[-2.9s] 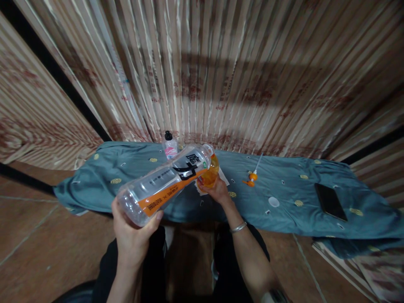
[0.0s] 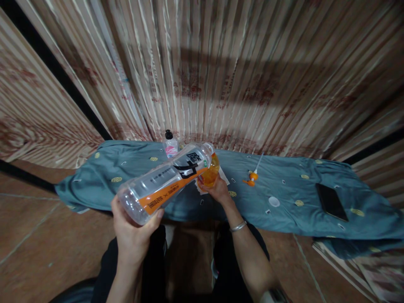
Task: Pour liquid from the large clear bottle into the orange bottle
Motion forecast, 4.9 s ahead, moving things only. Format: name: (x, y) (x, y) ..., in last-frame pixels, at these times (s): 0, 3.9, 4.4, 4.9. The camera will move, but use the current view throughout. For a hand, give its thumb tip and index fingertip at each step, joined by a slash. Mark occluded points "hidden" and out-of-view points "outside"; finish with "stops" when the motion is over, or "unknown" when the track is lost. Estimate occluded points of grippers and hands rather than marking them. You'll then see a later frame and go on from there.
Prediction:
right hand: (200, 185)/(207, 174) (199, 185)/(207, 171) (197, 181)/(210, 163) (197, 177)/(206, 163)

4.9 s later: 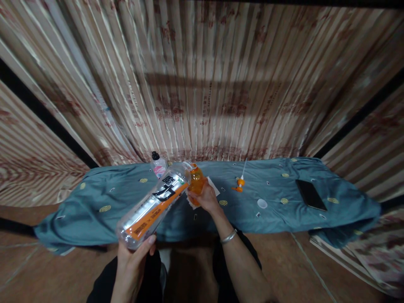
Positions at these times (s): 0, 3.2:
left hand: (158, 229)/(143, 217) (157, 229)/(124, 216)

